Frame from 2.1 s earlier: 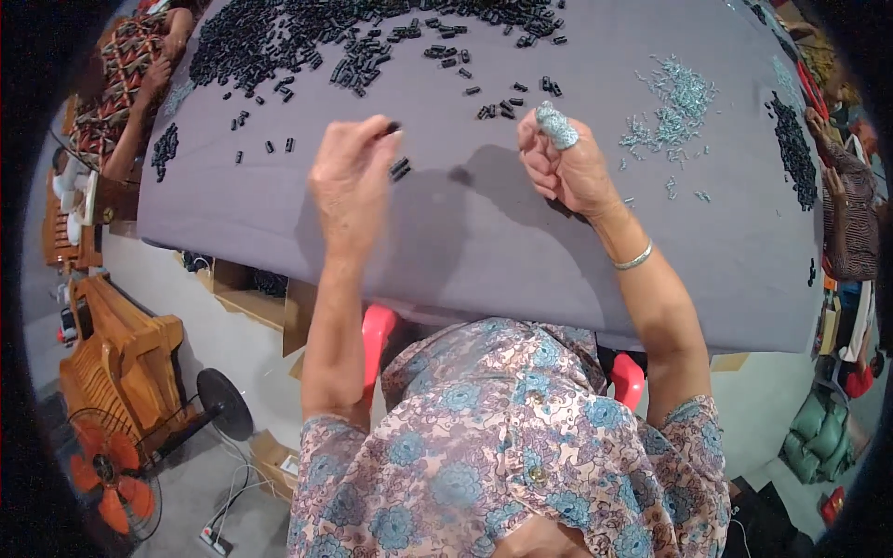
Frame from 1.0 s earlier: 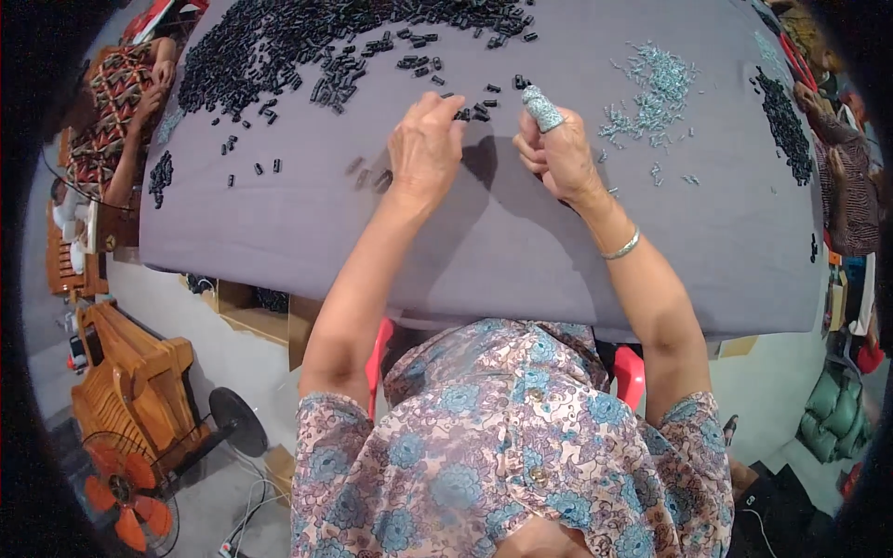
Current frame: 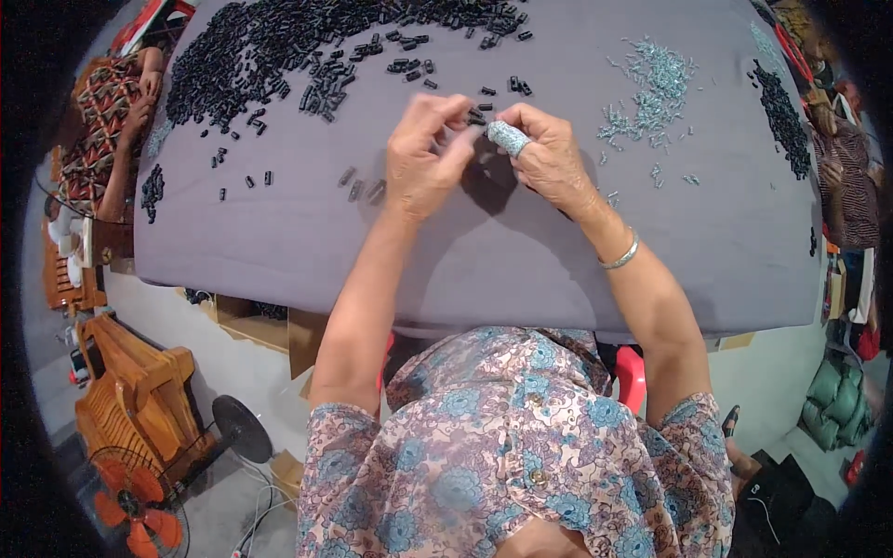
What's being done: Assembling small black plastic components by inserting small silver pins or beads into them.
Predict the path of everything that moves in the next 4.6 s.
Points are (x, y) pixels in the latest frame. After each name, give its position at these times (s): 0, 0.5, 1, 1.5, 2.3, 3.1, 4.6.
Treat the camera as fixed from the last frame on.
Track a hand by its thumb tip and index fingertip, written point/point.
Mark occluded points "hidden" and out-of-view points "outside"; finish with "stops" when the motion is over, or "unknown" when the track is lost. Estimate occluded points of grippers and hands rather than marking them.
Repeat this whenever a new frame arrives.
small black plastic tube: hidden hidden hidden (406, 71) (488, 121) (496, 125) (508, 131)
left hand: (462, 130)/(468, 101) (413, 111)/(415, 92) (373, 71)/(377, 58) (402, 74)/(406, 59) (474, 119)/(476, 113) (487, 136)/(492, 120) (502, 139)/(508, 126)
right hand: (492, 131)/(491, 134) (505, 140)/(505, 135) (514, 124)/(517, 125) (500, 123)/(510, 128) (494, 134)/(503, 119) (504, 132)/(505, 123) (573, 133)/(576, 122)

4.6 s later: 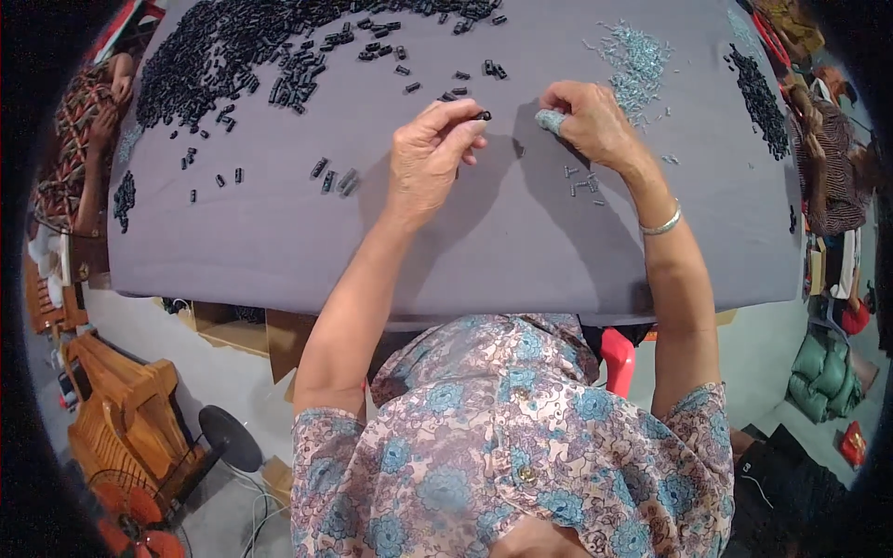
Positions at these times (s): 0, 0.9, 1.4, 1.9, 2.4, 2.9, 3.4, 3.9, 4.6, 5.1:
small black plastic tube: (483, 116) (481, 112) (431, 92) (402, 86) (457, 103) (474, 110) (480, 117) (480, 113) stops
small black plastic insert: (518, 146) hidden hidden (471, 130) (482, 107) (485, 108) (486, 117) (487, 111) hidden hidden
left hand: (477, 124)/(482, 111) (475, 121)/(479, 108) (428, 99)/(431, 87) (406, 92)/(402, 80) (454, 111)/(455, 98) (471, 120)/(475, 107) (473, 128)/(479, 118) (472, 124)/(477, 114) (495, 139)/(499, 116) (477, 124)/(477, 110)
right hand: (549, 116)/(551, 106) (493, 103)/(494, 97) (488, 115)/(470, 95) (500, 125)/(485, 113) (491, 112)/(491, 100) (496, 110)/(493, 101) (500, 123)/(494, 107) (493, 118)/(491, 99) (512, 111)/(480, 130) (498, 114)/(499, 141)

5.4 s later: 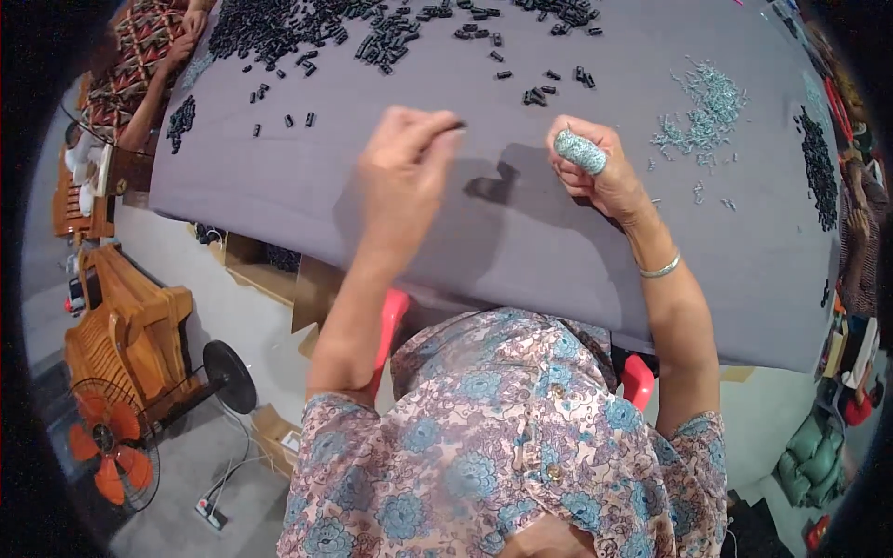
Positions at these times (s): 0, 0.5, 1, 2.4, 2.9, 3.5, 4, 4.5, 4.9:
small black plastic tube: (455, 126) (406, 143) (415, 148) stops
small black plastic tube: hidden hidden hidden (470, 31) (470, 34) (546, 116) (559, 112) (561, 123) (558, 123)
left hand: (453, 134)/(455, 119) (394, 142)/(392, 133) (394, 121)/(391, 112) (468, 34)/(473, 20) (468, 38)/(473, 27) (538, 123)/(546, 110) (551, 125)/(549, 98) (555, 129)/(560, 114) (552, 130)/(556, 117)
right hand: (561, 132)/(561, 157) (561, 135)/(569, 154) (555, 135)/(562, 153) (533, 155)/(548, 163) (532, 153)/(547, 161) (566, 117)/(556, 124) (575, 113)/(566, 117) stops

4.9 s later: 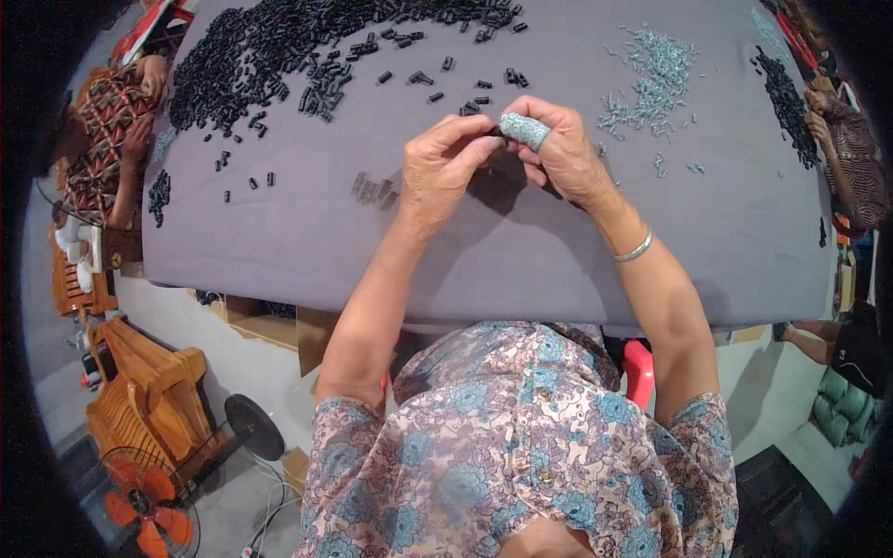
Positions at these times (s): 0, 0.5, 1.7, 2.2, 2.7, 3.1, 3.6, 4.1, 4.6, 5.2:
small black plastic tube: (497, 133) (493, 134) (513, 146) (513, 146) (513, 143) (513, 141) (502, 133) stops
left hand: (492, 141)/(494, 128) (489, 144)/(491, 131) (511, 154)/(511, 140) (513, 156)/(513, 145) unknown
right hand: (511, 124)/(504, 132) (592, 67)/(582, 79) (610, 142)/(611, 134) (593, 123)/(594, 121) (608, 133)/(605, 125) (569, 126)/(578, 118) (564, 108)/(564, 110) (530, 152)/(523, 140) (523, 127)/(519, 117) (534, 139)/(505, 123)

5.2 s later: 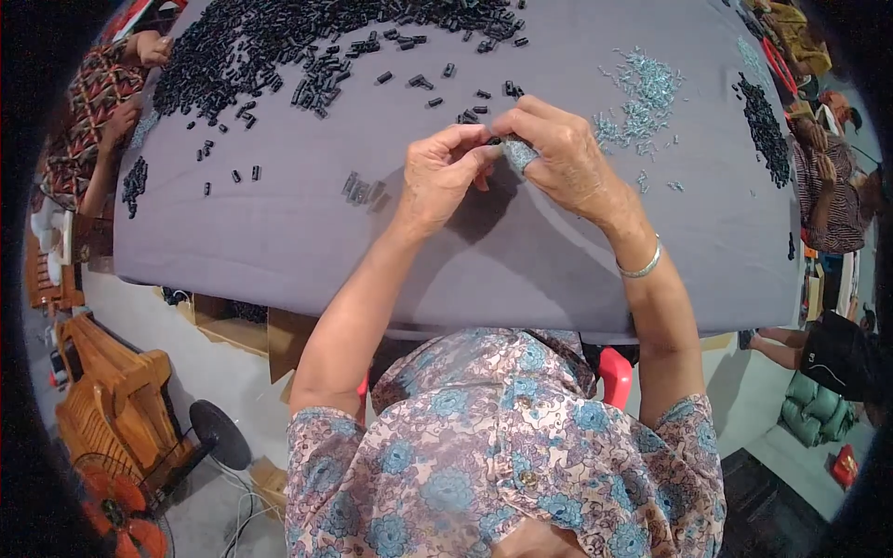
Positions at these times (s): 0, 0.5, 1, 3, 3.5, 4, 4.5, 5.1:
small black plastic tube: (493, 141) (491, 143) (457, 115) (486, 126) (467, 118) (447, 111) (321, 183) hidden
small black plastic insert: hidden hidden (499, 98) (494, 122) hidden hidden hidden hidden
left hand: (494, 147)/(497, 138) (494, 149)/(498, 139) (461, 125)/(460, 110) (483, 140)/(487, 129) (490, 150)/(493, 128) (448, 129)/(448, 113) (331, 184)/(322, 170) (338, 169)/(330, 154)
right hand: (529, 150)/(504, 132) (522, 160)/(500, 139) (522, 109)/(507, 92) (499, 121)/(494, 124) (499, 124)/(487, 146) (523, 93)/(505, 132) (494, 121)/(494, 114) (504, 115)/(498, 106)

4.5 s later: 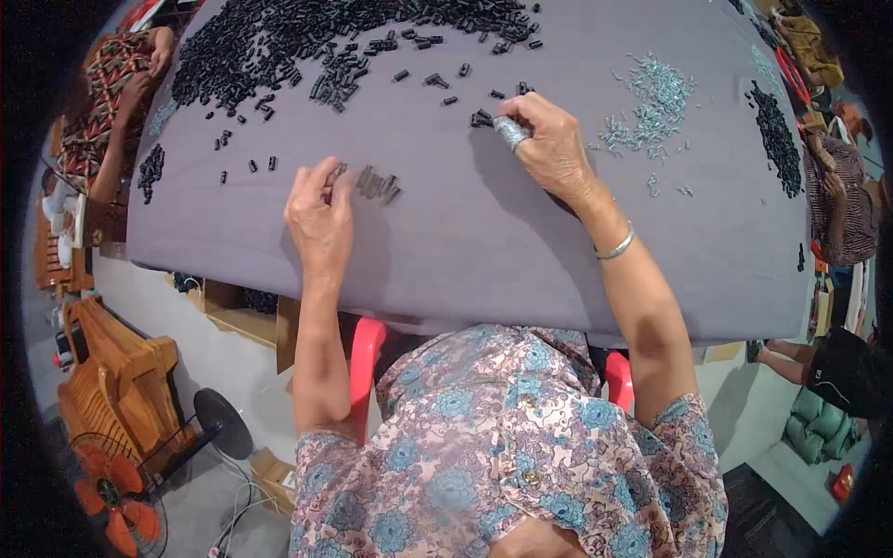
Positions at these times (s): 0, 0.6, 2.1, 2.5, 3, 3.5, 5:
small black plastic tube: (336, 174) hidden (353, 184) stops
tiny silver pin: hidden hidden hidden hidden hidden (609, 152) (534, 126)
left hand: (346, 176)/(338, 162) (354, 161)/(347, 147) (513, 135)/(515, 117) (511, 135)/(514, 120) (512, 135)/(516, 126) (508, 131)/(513, 121) (518, 137)/(522, 129)
right hand: (507, 120)/(507, 114) (517, 115)/(512, 106) (529, 134)/(531, 117) (528, 138)/(528, 122) (537, 135)/(534, 120) (619, 157)/(614, 149) (541, 133)/(541, 125)

